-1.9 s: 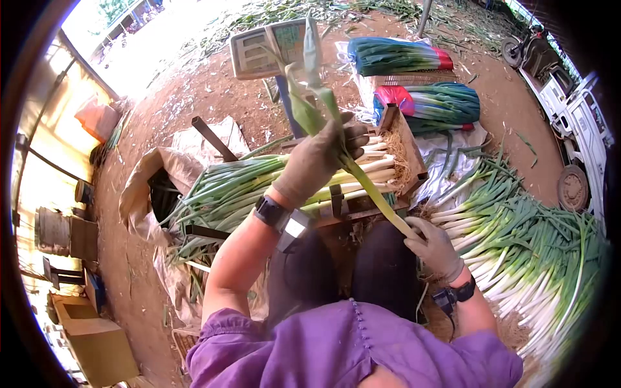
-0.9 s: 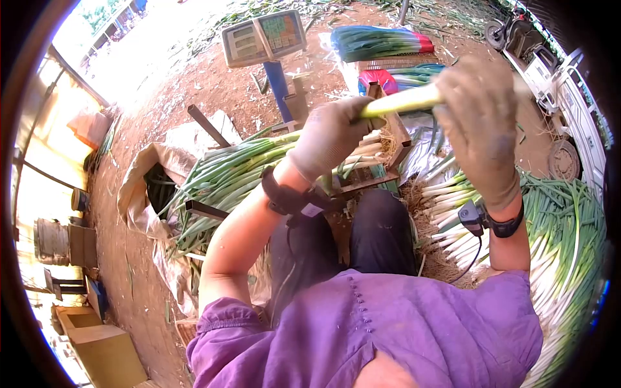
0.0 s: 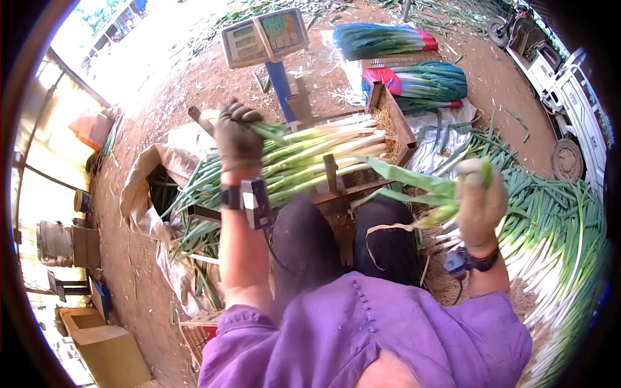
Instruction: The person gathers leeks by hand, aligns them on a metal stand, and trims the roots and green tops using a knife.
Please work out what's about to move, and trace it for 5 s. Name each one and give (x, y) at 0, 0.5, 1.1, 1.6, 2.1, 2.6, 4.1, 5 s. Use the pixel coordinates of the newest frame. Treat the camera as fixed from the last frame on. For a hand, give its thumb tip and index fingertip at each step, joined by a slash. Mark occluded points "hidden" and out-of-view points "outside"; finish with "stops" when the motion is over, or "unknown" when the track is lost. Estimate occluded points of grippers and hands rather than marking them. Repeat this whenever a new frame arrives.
single leek: (247, 126) (290, 136) (292, 141) stops
loose outer leek leaves: (432, 189) (435, 263) hidden hidden hidden hidden hidden hidden
bunch of thick leeks with roots: hidden (461, 181) (461, 181) (461, 181) (458, 175) (459, 175) (431, 205) (419, 77)
left hand: (225, 99)/(231, 103) (285, 142)/(282, 138) (296, 159)/(292, 142) (320, 150)/(318, 133) (319, 151)/(320, 133) (318, 151)/(322, 133) (434, 251)/(440, 246) (435, 163)/(402, 112)
right hand: (462, 169)/(456, 162) (439, 286)/(438, 285) (417, 302)/(419, 300) (444, 199)/(442, 203) (432, 170)/(435, 184) (435, 186)/(437, 185) (448, 243)/(438, 246) (400, 89)/(396, 73)

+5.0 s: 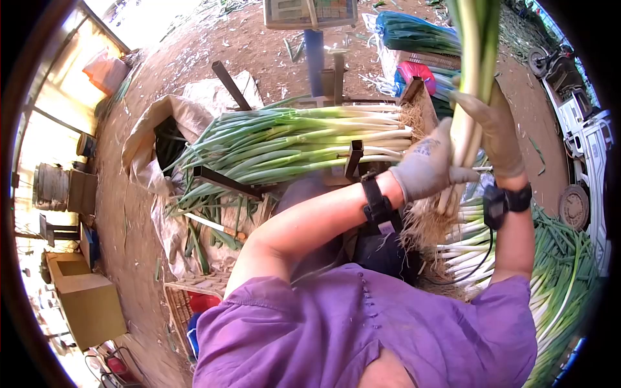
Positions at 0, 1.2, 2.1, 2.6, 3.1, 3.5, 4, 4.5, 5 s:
bunch of thick leeks with roots: (473, 87) (317, 131) (335, 134) (335, 134) (329, 136) stops
left hand: (472, 180)/(451, 118) (224, 129)/(218, 130) (316, 139)/(307, 124) (307, 126)/(308, 117) (304, 123)/(304, 116) (315, 133)/(310, 131) (317, 130)/(309, 125) (318, 132)/(311, 129) (324, 134)/(317, 131)
right hand: (462, 96)/(458, 78) (378, 137)/(371, 120) (392, 159)/(393, 150) (394, 145)/(394, 141) (364, 140)/(363, 137) (382, 154)/(384, 141) (396, 150)/(391, 145) (401, 146)/(400, 147) (384, 133)/(389, 120)

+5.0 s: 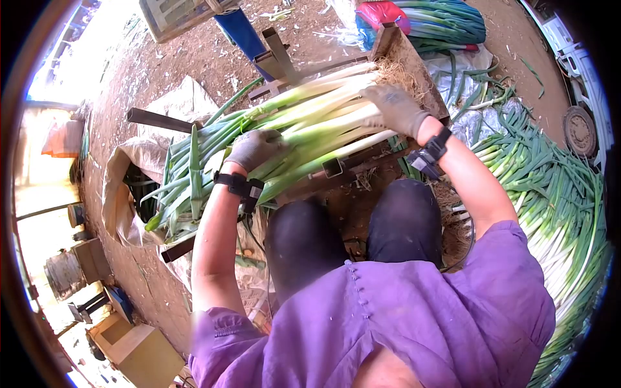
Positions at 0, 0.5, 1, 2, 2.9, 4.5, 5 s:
bunch of thick leeks with roots: (296, 132) (289, 135) (298, 132) (315, 131) stops
bunch of leeks with bushy roots: hidden hidden hidden hidden (580, 257) (572, 294) (574, 294)
left hand: (286, 143)/(278, 137) (179, 182)/(175, 183) (291, 131)/(274, 102) (296, 136)/(284, 113) (277, 138)/(288, 122) unknown
right hand: (365, 115)/(366, 94) (350, 110)/(351, 96) (373, 97)/(374, 92) (484, 188)/(488, 199) (506, 223)/(511, 227) (564, 294)/(565, 307) (560, 299)/(564, 304)

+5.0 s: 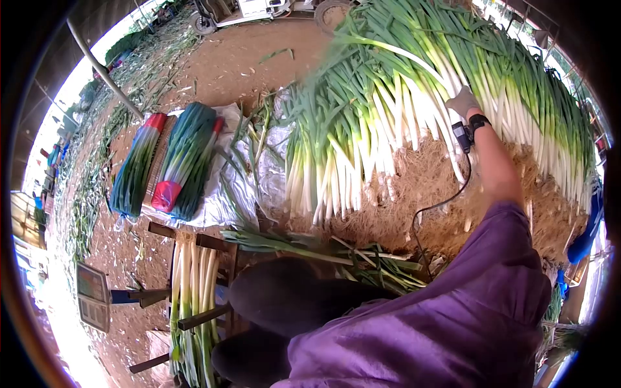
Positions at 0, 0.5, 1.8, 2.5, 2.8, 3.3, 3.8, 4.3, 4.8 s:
bunch of leeks with bushy roots: (450, 74) (440, 71) (275, 247) (268, 244) (258, 242) (261, 249) (260, 247) (262, 251) (262, 255)
small bunch of slender leeks: hidden hidden (292, 194) (292, 194) (292, 194) (272, 183) (282, 212) (317, 215) (320, 220)
right hand: (450, 102)/(462, 91) (444, 111)/(458, 94) (323, 227)/(330, 221) (323, 247)/(332, 232) (314, 237)/(319, 232) (277, 159)/(276, 155) (302, 232)/(310, 234) (358, 244)/(364, 237) (345, 243)/(353, 238)

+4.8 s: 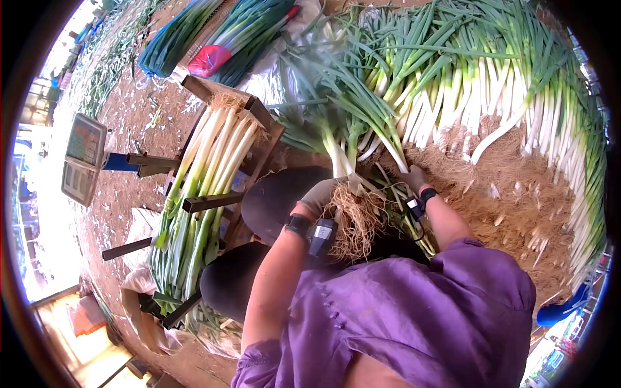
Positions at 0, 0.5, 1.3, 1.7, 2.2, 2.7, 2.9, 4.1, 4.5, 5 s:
small bunch of slender leeks: (386, 139) (377, 140) (371, 126) (347, 142) (358, 126) (351, 129) (348, 123) hidden hidden hidden
left hand: (355, 184)/(358, 188) (353, 192)/(356, 184) (359, 193)/(362, 185) (344, 172)/(351, 170) (351, 198)/(354, 194) (355, 183)/(363, 186) (350, 185)/(357, 183) (343, 177)/(351, 173) (345, 187)/(350, 174) (334, 167)/(347, 169)
right hand: (398, 174)/(405, 173) (383, 171)/(393, 170) (380, 150)/(378, 159) (356, 183)/(345, 184) (369, 148)/(364, 156) (355, 146)/(351, 150) (363, 134)/(357, 143) (361, 157)/(366, 166) (399, 162)/(401, 156) (373, 166)/(377, 165)

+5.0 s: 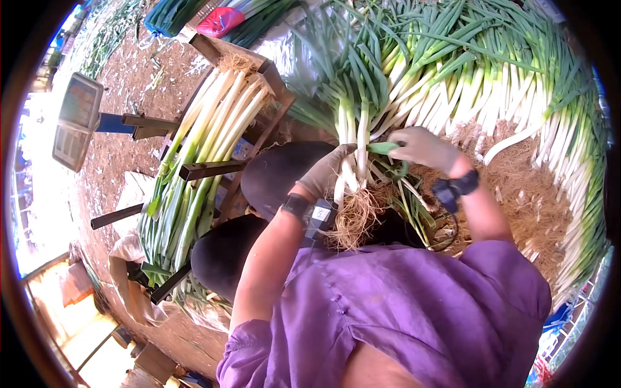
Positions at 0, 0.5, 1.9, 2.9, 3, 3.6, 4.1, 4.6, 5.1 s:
bunch of leeks with bushy roots: (351, 118) (352, 119) (66, 241) (173, 183) (173, 185) (165, 182) (166, 171) (173, 173) (171, 170)
left hand: (349, 145)/(361, 148) (355, 154)/(364, 162) (145, 176)/(108, 176) (152, 213)/(151, 217) (152, 228)/(150, 231) (116, 300)/(114, 308) (156, 176)/(143, 162) (183, 200)/(164, 181) (167, 178)/(156, 171)
right hand: (391, 150)/(394, 149) (392, 130)/(387, 140) (93, 229)/(53, 218) (215, 140)/(185, 138) (216, 141)/(186, 138) (196, 137)/(172, 124) (200, 129)/(185, 123) (180, 125)/(179, 115) (189, 116)/(185, 110)

